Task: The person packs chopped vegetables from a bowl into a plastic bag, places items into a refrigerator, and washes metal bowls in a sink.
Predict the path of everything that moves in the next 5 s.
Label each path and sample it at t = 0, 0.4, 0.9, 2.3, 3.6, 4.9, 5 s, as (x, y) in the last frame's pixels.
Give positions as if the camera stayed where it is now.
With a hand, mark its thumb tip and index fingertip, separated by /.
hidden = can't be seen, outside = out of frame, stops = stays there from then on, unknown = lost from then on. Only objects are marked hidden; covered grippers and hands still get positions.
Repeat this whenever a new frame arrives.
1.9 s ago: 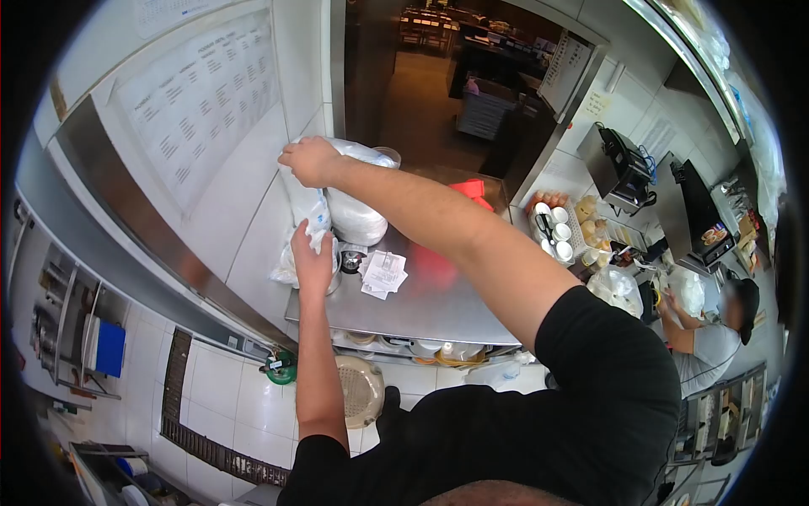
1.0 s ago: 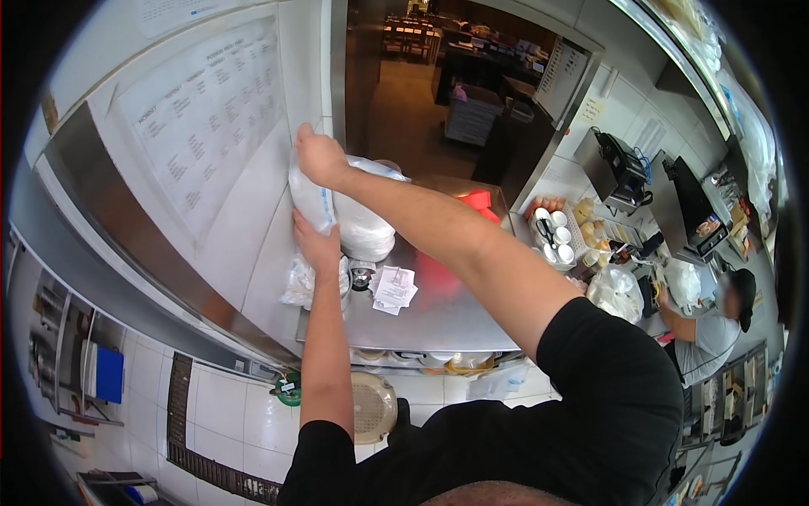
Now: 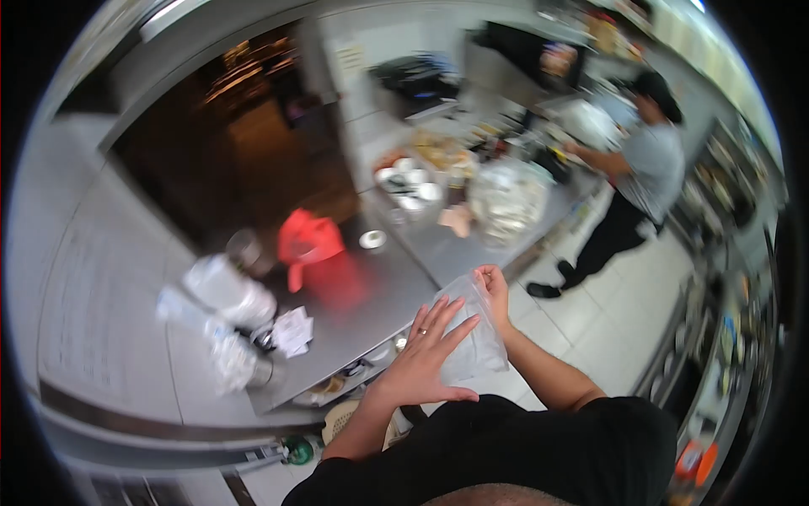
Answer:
clear plastic bag: (470, 329) (630, 364) (682, 338) (759, 338) (738, 367) (736, 363) (738, 360)
left hand: (475, 396)/(473, 317) (635, 371)/(651, 356) (683, 330)/(683, 328) (750, 343)/(752, 341) (735, 365)/(735, 364) (737, 362)/(735, 361) (739, 359)/(736, 358)
right hand: (471, 274)/(473, 274) (640, 335)/(638, 336) (698, 347)/(697, 346) (754, 359)/(756, 357) (735, 383)/(732, 386) stops

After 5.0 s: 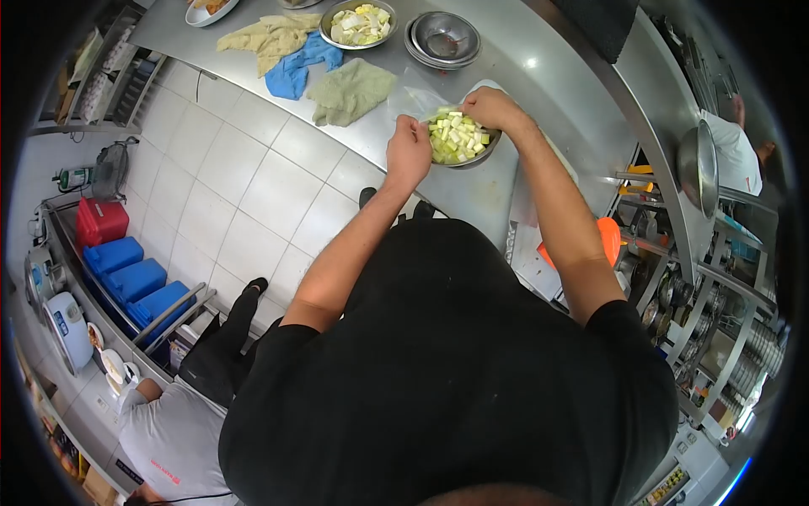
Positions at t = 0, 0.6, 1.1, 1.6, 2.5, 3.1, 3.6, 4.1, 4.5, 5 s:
small steel bowl: (460, 137) (465, 139) (460, 146) (457, 148) (456, 146) (459, 148) (453, 151) (454, 151) (447, 142) (439, 143)
left hand: (423, 124)/(416, 128) (427, 127)/(420, 130) (424, 132)/(419, 136) (424, 133)/(416, 141) (427, 134)/(421, 145) (431, 136)/(421, 146) (425, 135)/(416, 145) (425, 134)/(414, 145) (415, 119)/(407, 133) (402, 115)/(400, 123)
right hand: (464, 111)/(467, 114) (468, 109)/(475, 115) (468, 121)/(472, 125) (462, 123)/(470, 126) (460, 122)/(468, 123) (467, 121)/(469, 124) (465, 128)/(472, 133) (472, 127)/(475, 130) (460, 108)/(465, 113) (450, 117)/(458, 124)

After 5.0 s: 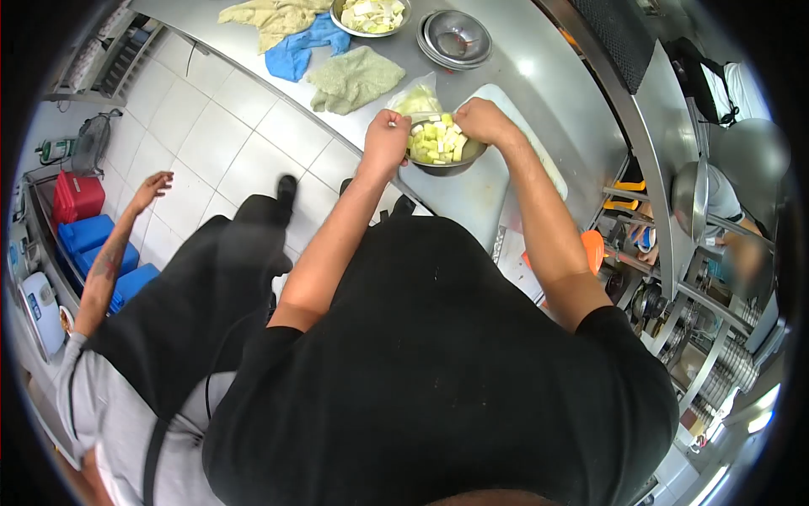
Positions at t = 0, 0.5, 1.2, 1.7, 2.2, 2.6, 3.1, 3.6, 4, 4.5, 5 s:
small steel bowl: (444, 143) (450, 148) (447, 156) (448, 162) (446, 159) (448, 156) (455, 152) (457, 155) (458, 156) (460, 155) (454, 152)
left hand: (411, 110)/(407, 118) (417, 124)/(412, 129) (412, 129)/(408, 131) (420, 144)/(415, 137) (416, 145)/(411, 139) (415, 146)/(410, 141) (421, 138)/(415, 133) (425, 151)/(420, 144) (421, 140)/(416, 136) (422, 151)/(417, 145) (417, 143)/(412, 138)
right hand: (457, 118)/(463, 125) (460, 128)/(464, 135) (462, 134)/(461, 144) (462, 136)/(471, 145) (467, 140)/(471, 150) (464, 136)/(470, 144) (471, 125)/(477, 130) (477, 135)/(478, 137) (470, 129)/(479, 130) (467, 139)/(476, 138) (460, 122)/(469, 122)

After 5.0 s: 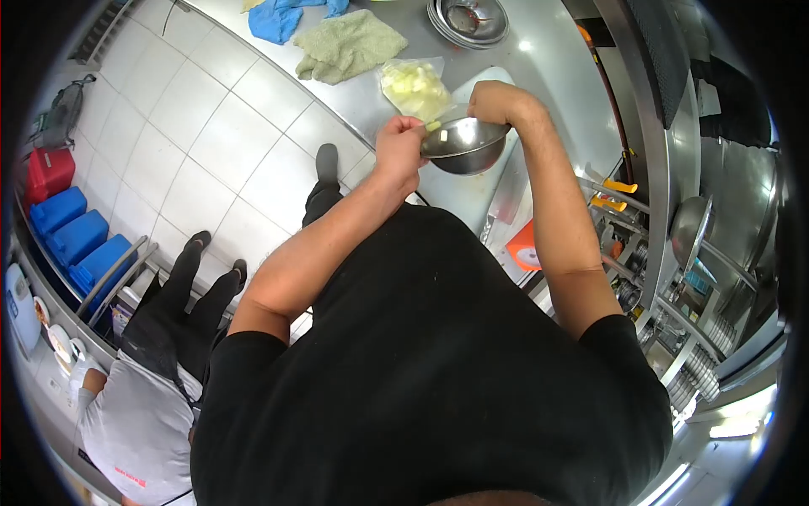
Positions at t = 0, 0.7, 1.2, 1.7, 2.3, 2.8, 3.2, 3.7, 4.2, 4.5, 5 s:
clear plastic bag: (415, 89) (433, 95) (433, 93) (462, 125) (472, 84) (536, 174) (500, 111) (478, 134) (481, 169) (477, 158) (492, 129)
small steel bowl: (464, 144) (481, 151) (500, 162) (512, 171) stops
left hand: (426, 130)/(421, 124) (445, 138)/(443, 133) (435, 126)/(429, 123) (472, 84)/(468, 77) (481, 152)/(488, 84) (509, 186)/(523, 173) (495, 98)/(489, 98) (475, 110)/(475, 104) (500, 134)/(503, 124) (496, 130)/(500, 121) (494, 106)/(496, 94)
right hand: (474, 112)/(482, 112) (486, 114)/(486, 115) (508, 133)/(513, 140) (507, 126)/(515, 100) (460, 108)/(472, 109) (549, 177)/(550, 176) (487, 123)/(482, 129) (504, 129)/(507, 121) (524, 133)/(524, 132) (523, 136)/(515, 130) (521, 123)/(528, 122)

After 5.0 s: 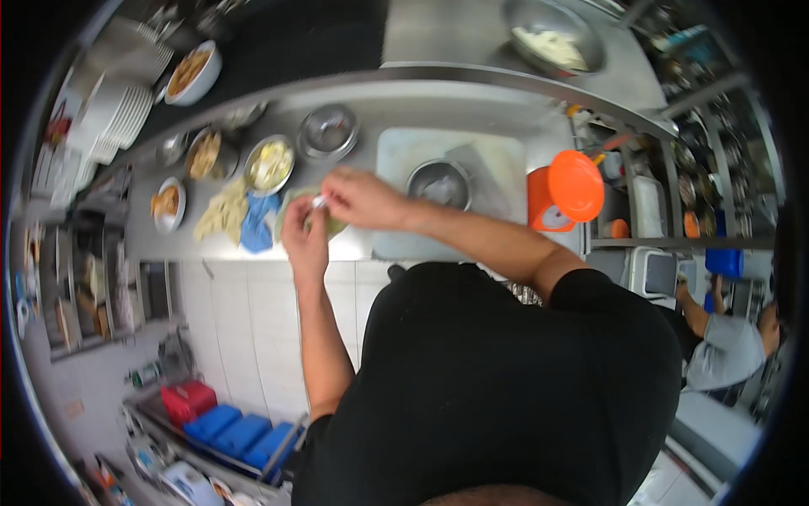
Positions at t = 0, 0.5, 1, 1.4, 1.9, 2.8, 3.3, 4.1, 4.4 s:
clear plastic bag: (329, 219) (367, 245) (391, 264) (395, 263) (393, 264) (373, 267) (327, 190) (330, 202) (345, 236)
small steel bowl: (439, 188) (439, 188) (439, 188) (439, 188) (434, 195) (323, 124) (325, 127) (336, 147) (377, 170)
stack of steel bowls: (327, 133) (327, 133) (327, 133) (327, 133) (327, 133) (327, 133) (324, 134) (334, 148) (374, 172)
steel bowl with white slices: (554, 37) (554, 37) (554, 37) (554, 37) (554, 37) (554, 37) (554, 37) (599, 166) (566, 342)
left hand: (320, 206)/(317, 199) (347, 221)/(344, 211) (369, 241)/(367, 230) (373, 239)/(372, 232) (377, 228)/(385, 230) (352, 237)/(351, 239) (309, 157)/(322, 164) (320, 172)/(329, 176) (348, 202)/(354, 202)
right hand: (330, 201)/(334, 194) (359, 216)/(361, 217) (377, 237)/(377, 236) (382, 231)/(382, 231) (417, 176)/(417, 162) (364, 138)/(366, 139) (596, 108)/(597, 110) (613, 215)/(606, 200) (559, 364)/(559, 355)

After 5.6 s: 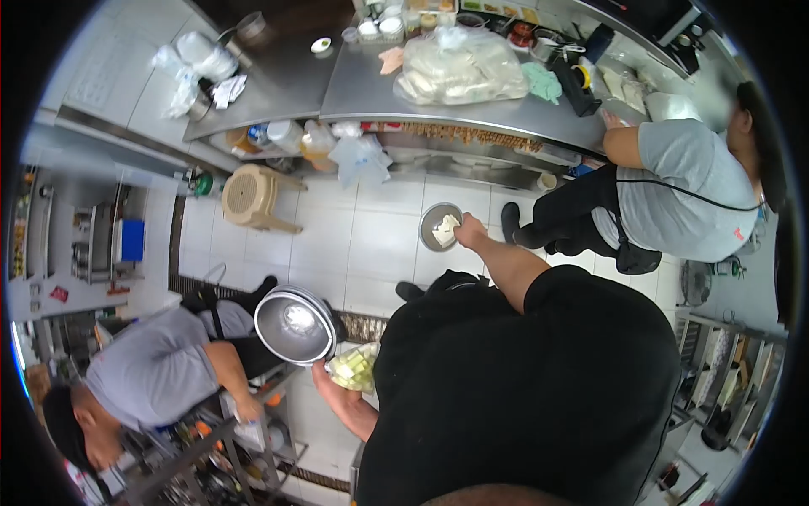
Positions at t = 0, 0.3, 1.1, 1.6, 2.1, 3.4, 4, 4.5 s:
clear plastic bag: (354, 367) (310, 325) (204, 276) (149, 294) (112, 278) (84, 225) (88, 206) (92, 168)
small steel bowl: (295, 328) (262, 279) (165, 268) (124, 287) (99, 273) (80, 211) hidden hidden
stack of steel bowls: (297, 328) (264, 279) (164, 265) (123, 288) (97, 272) (79, 212) (85, 192) (93, 151)
steel bowl with white slices: (442, 228) (432, 206) (287, 169) (221, 179) (173, 205) (111, 189) (83, 186) (98, 150)
left hand: (319, 358)/(326, 351) (279, 309)/(286, 307) (180, 282)/(184, 280) (136, 301)/(138, 298) (103, 283)/(106, 281) (79, 221)/(82, 220) (86, 201)/(88, 198) (92, 159)/(95, 157)
right hand: (457, 228)/(463, 220) (447, 208)/(455, 202) (293, 161)/(295, 158) (223, 174)/(229, 170) (171, 200)/(176, 198) (108, 189)/(111, 188) (83, 181)/(85, 180) (97, 139)/(100, 139)

